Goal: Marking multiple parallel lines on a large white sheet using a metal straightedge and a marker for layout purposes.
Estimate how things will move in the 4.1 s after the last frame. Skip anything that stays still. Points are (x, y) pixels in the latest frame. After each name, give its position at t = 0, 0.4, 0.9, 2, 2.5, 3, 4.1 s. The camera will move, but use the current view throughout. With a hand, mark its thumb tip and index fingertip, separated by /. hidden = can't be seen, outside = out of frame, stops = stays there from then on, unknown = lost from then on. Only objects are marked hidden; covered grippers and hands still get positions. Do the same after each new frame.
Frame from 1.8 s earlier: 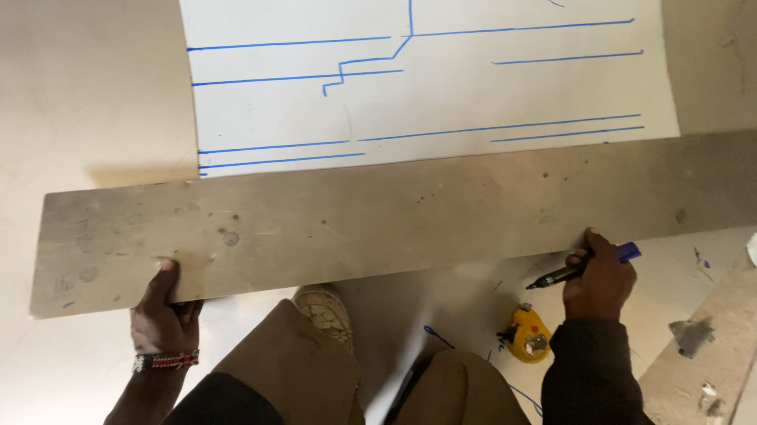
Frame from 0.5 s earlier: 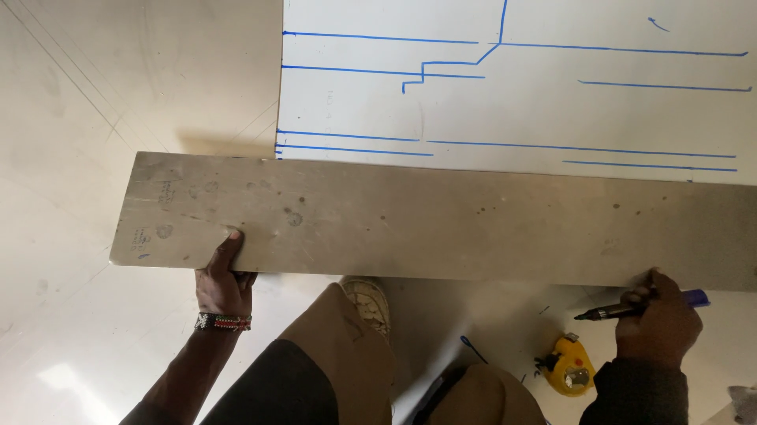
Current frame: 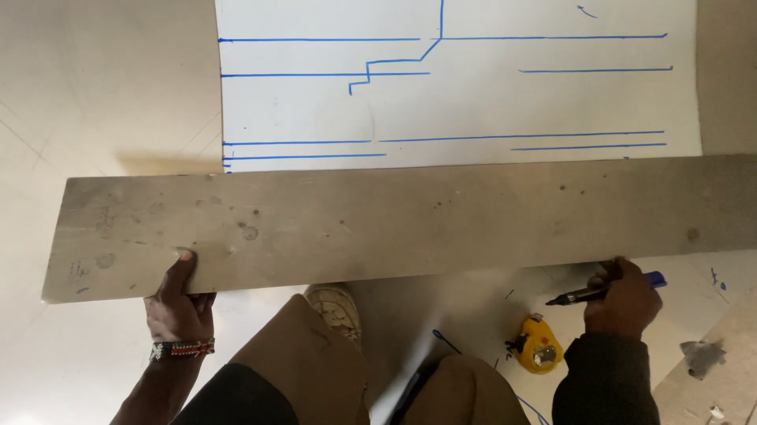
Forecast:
long metal straightedge: (425, 221) (428, 221) (430, 221) (411, 223) (398, 223) (404, 222) (451, 236)
blue marker pen: (607, 290) (752, 184) (739, 147) (280, 147) (234, 159) (376, 135) (660, 293)
left hand: (205, 270)/(195, 259) (216, 284)/(198, 255) (205, 261)/(204, 289) unknown
right hand: (603, 270)/(608, 257) outside (754, 123)/(748, 149) (287, 130)/(291, 128) (229, 156)/(232, 146) (371, 123)/(377, 125) (658, 256)/(663, 263)

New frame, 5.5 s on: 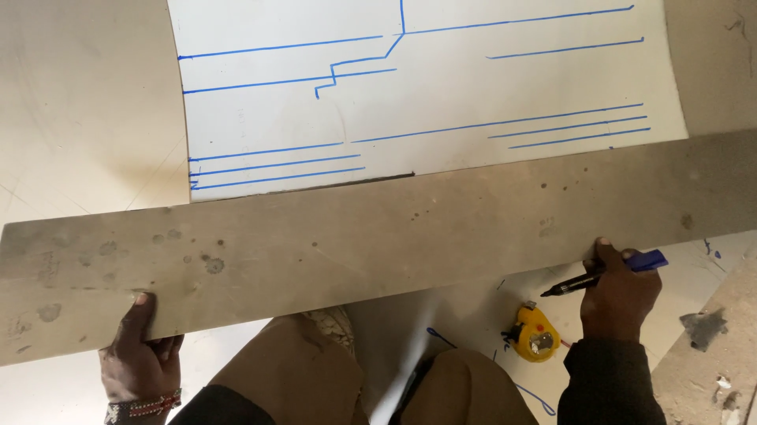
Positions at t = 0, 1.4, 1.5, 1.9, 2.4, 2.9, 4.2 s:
blue marker pen: (604, 275) (593, 274) (596, 274) (595, 276) (590, 277) (637, 263) (458, 153)
left hand: (173, 323)/(156, 300) (177, 330)/(146, 298) (179, 332)/(147, 297) (166, 319)/(152, 312) (175, 328)/(147, 296) (170, 324)/(146, 297) (161, 315)/(144, 311)
right hand: (604, 242)/(614, 248) (592, 240)/(597, 246) (594, 240)/(603, 247) (593, 242)/(604, 252) (591, 242)/(594, 251) (714, 235)/(699, 236) (482, 129)/(474, 143)

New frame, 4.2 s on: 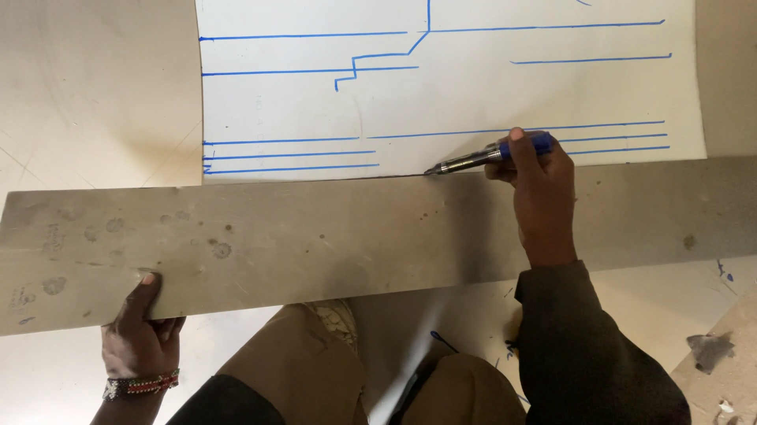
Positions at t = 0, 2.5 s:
long metal straightedge: (412, 233) (431, 232)
blue marker pen: (490, 156) (747, 301)
left hand: (169, 300)/(153, 295) (92, 274)/(92, 282)
right hand: (517, 133)/(506, 147) (740, 267)/(746, 260)

